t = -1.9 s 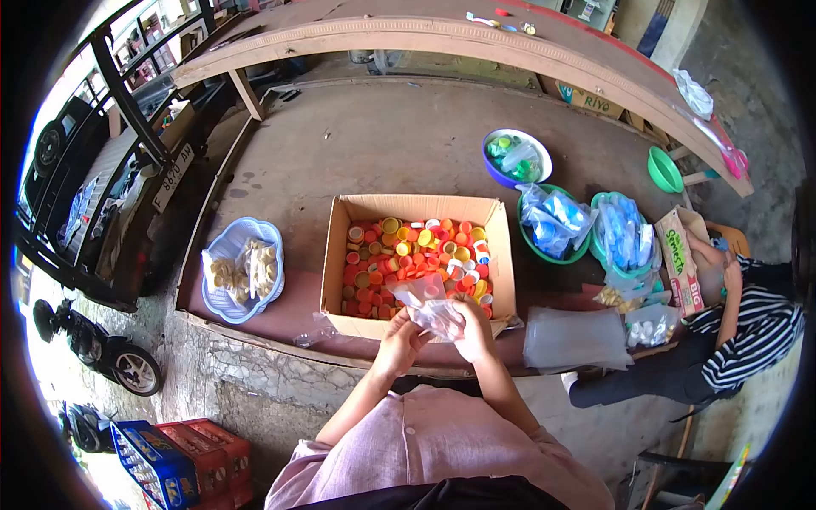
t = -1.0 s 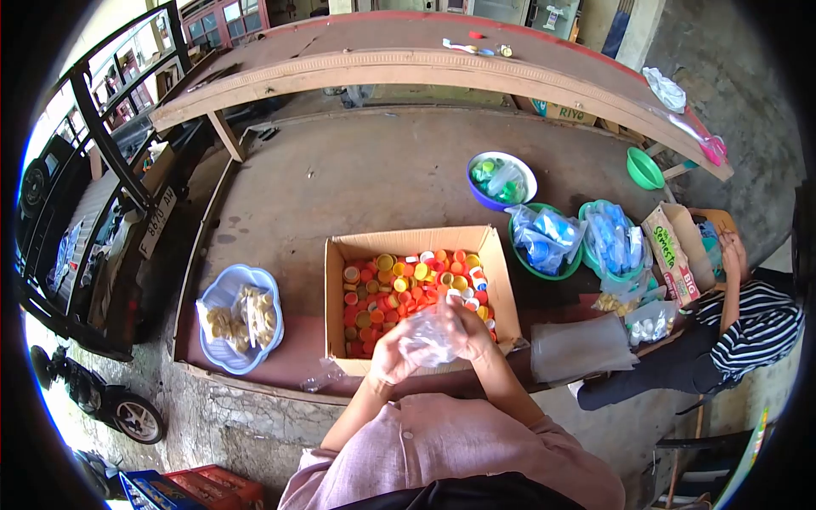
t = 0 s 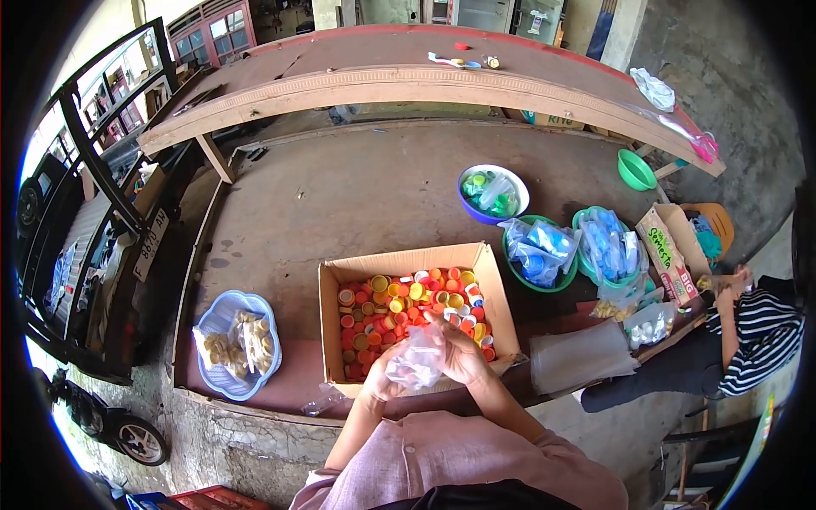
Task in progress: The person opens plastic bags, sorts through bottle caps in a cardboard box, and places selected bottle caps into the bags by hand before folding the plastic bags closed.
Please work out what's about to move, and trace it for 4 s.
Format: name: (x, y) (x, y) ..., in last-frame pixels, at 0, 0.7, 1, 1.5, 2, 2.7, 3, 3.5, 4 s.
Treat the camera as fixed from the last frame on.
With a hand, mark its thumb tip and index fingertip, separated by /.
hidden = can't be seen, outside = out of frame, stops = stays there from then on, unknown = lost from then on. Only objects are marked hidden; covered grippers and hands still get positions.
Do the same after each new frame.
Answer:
clear plastic bag: (417, 361) (434, 359) (434, 354) (432, 343) (400, 312) (421, 314) (411, 321) (420, 321) (426, 374)
left hand: (405, 340)/(420, 339) (428, 378)/(419, 341) (421, 367)/(418, 338) (407, 349)/(404, 339) (400, 341)/(397, 343) (427, 348)/(410, 334) (411, 350)/(400, 343) (443, 363)/(426, 349) (423, 379)/(444, 343)
right hand: (448, 324)/(427, 310) (453, 324)/(439, 304) (450, 329)/(442, 301) (458, 314)/(458, 291) (417, 363)/(415, 349) (427, 356)/(425, 349) (424, 353)/(420, 330) (428, 341)/(426, 320) (428, 378)/(418, 369)

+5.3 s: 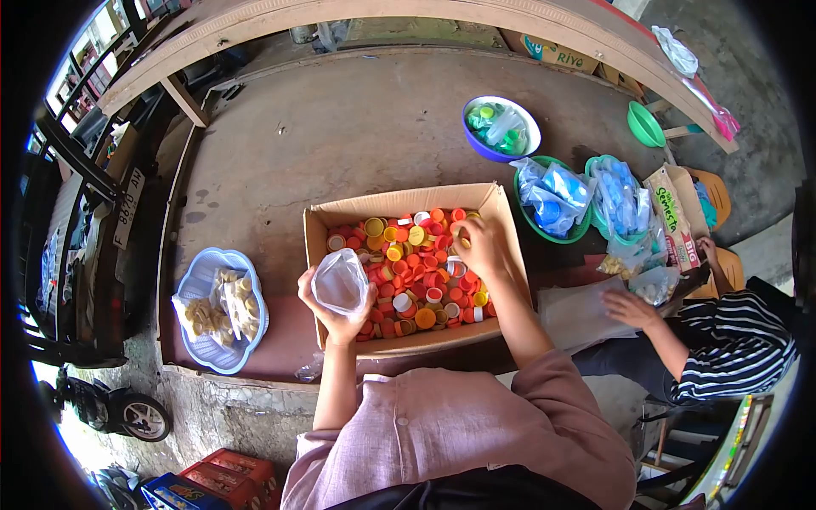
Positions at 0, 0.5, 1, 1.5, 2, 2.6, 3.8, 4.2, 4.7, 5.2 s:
clear plastic bag: (339, 284) (322, 283) (313, 282) (308, 280) (313, 275) (325, 267) (421, 297) (416, 295) (403, 299) (320, 272)
dark bottle cap: hidden hidden hidden hidden (438, 243) (421, 242) (655, 255) hidden hidden hidden
left hand: (374, 286)/(313, 267) (356, 275)/(293, 272) (348, 274)/(286, 273) (340, 270)/(282, 274) (344, 268)/(287, 267) (353, 263)/(298, 256) (431, 293)/(401, 287) (428, 290)/(397, 282) (427, 299)/(376, 286) (346, 272)/(296, 255)
right hand: (455, 241)/(458, 226) (411, 273)/(411, 232) (450, 302)/(459, 286) (417, 238)/(408, 227) (453, 239)/(444, 233) (424, 249)/(425, 233) (663, 253)/(659, 248) (676, 218)/(679, 215) (566, 268)/(568, 261) (465, 288)/(476, 258)

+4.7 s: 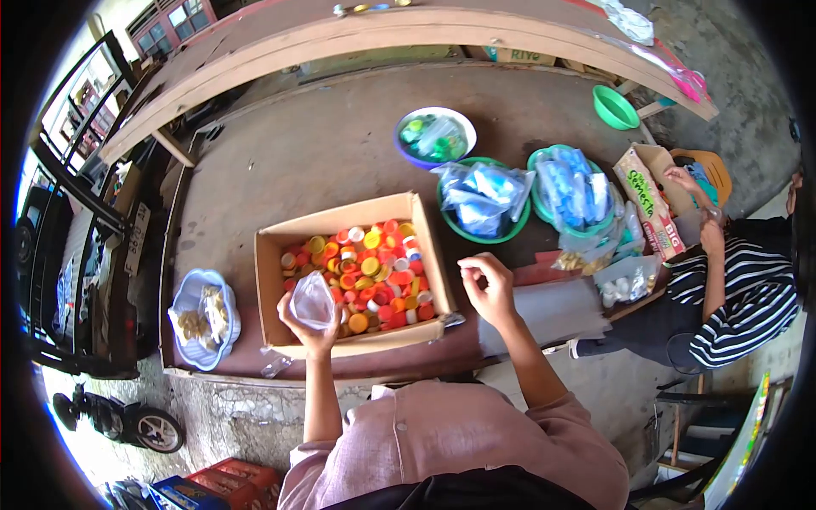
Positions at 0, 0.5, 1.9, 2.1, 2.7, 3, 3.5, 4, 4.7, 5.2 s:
clear plastic bag: (312, 301) (256, 281) (277, 278) (281, 278) stops
yellow bottle cap: hidden hidden (341, 268) (326, 265) (290, 277) (274, 282) (274, 284) hidden hidden hidden
left hand: (338, 301)/(288, 290) (274, 281)/(239, 269) (297, 283)/(260, 266) (300, 282)/(264, 263) unknown
right hand: (467, 267)/(465, 259) (398, 293)/(410, 265) (344, 264)/(346, 261) (331, 260)/(331, 257) (357, 282)/(351, 283) (365, 302)/(370, 299) (291, 269)/(290, 261) (373, 298)/(373, 299) (344, 291)/(345, 290) (353, 302)/(356, 304)

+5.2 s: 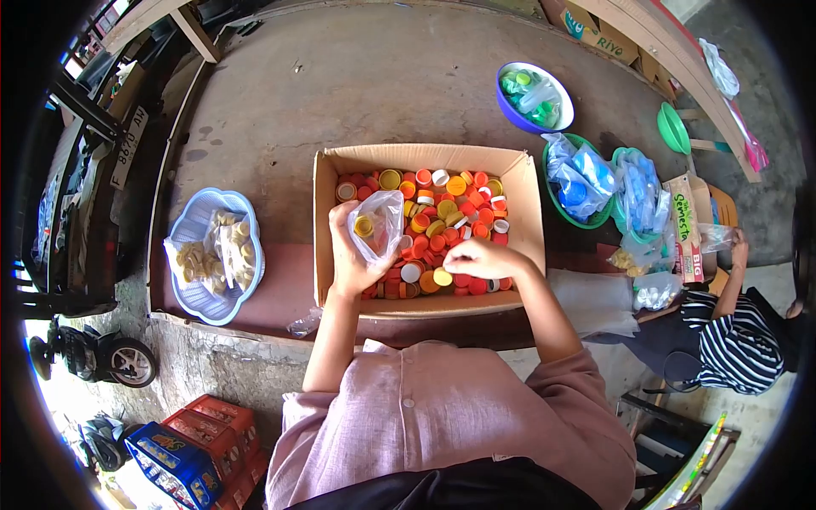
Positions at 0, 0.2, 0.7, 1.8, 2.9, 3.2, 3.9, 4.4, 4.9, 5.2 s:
yellow bottle cap: (442, 275) (424, 243) (366, 228) (366, 227) (367, 227) (364, 230) hidden hidden hidden hidden
blue bottle cap: hidden hidden hidden hidden hidden hidden hidden (442, 255) (479, 220) (503, 223)
right hand: (447, 265)/(443, 265) (436, 232)/(428, 232) (446, 243)/(442, 243) (436, 283)/(429, 272) (437, 269)/(435, 263) (436, 261)/(429, 250) (429, 273)/(429, 268) (447, 265)/(431, 251) (475, 220)/(463, 207) (507, 205)/(500, 206)

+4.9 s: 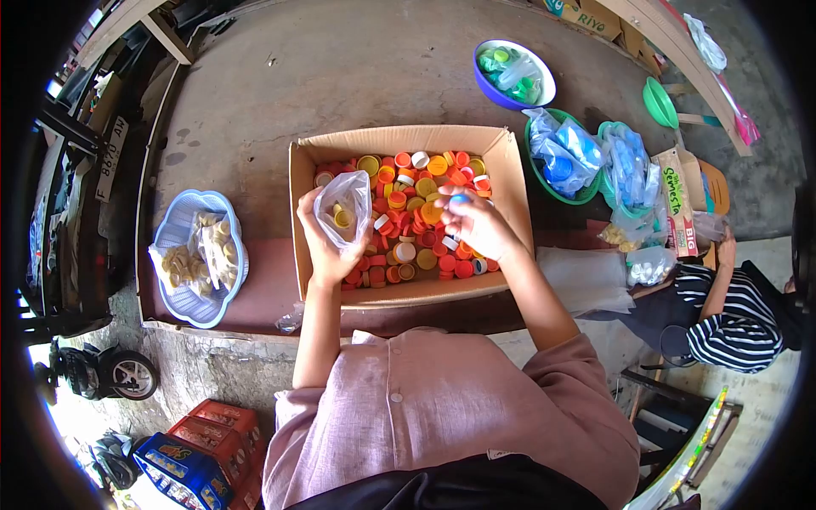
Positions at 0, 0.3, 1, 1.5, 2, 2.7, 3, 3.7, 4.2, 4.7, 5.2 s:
clear plastic bag: (343, 209) (342, 208) (344, 207) (341, 206) (366, 210) (385, 229) stops
blue bottle cap: (460, 200) (486, 203) (477, 203) (485, 199) (467, 216) (472, 262) (483, 272) (479, 269) (470, 260) (476, 264) (469, 263)
left hand: (370, 221)/(320, 185) (370, 221)/(320, 185) (373, 222)/(323, 184) (372, 219)/(323, 185) (385, 227)/(354, 187) (476, 273)/(471, 242) (475, 284)/(484, 253) (472, 282)/(478, 256) (466, 274)/(472, 248) (471, 278)/(477, 251) (470, 273)/(469, 249)
right hand: (455, 200)/(443, 189) (489, 184)/(482, 185) (482, 189)/(465, 184) (488, 185)/(479, 181) (474, 197)/(463, 188) (481, 256)/(473, 240) (480, 278)/(487, 256) (469, 272)/(484, 258) (461, 264)/(477, 247) (470, 263)/(486, 254) (494, 248)/(522, 222)

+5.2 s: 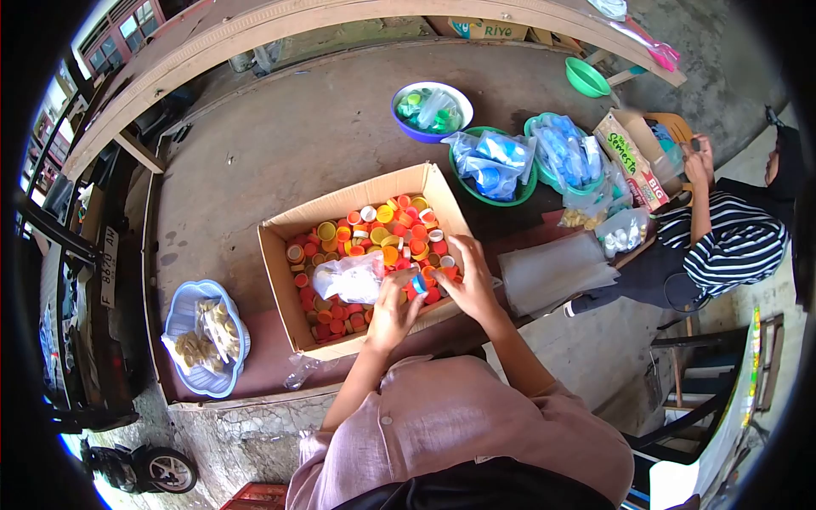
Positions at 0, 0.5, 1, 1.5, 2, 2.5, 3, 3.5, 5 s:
blue bottle cap: (418, 284) (441, 303) (596, 216) (591, 172) (590, 187) (589, 204) (587, 227) (580, 235) (585, 209)
plastic bag of blue caps: (592, 158) (592, 158) (592, 158) (592, 158) (544, 138) (521, 236) (515, 250) (535, 241) (545, 244)
left hand: (423, 292)/(413, 272) (439, 311)/(436, 292) (400, 287)/(379, 277) (375, 278)/(348, 281) (372, 282)/(353, 281) (545, 239)/(532, 226) (514, 268)/(500, 252) (563, 258)/(535, 239) (564, 203)/(551, 171)
right hand: (437, 265)/(452, 235) (443, 300)/(443, 290) (600, 215)/(596, 212) (593, 163)/(589, 163) (556, 143)/(563, 134) (554, 230)/(557, 224) (573, 225)/(582, 217) (559, 238)/(574, 226) (587, 208)/(582, 202)

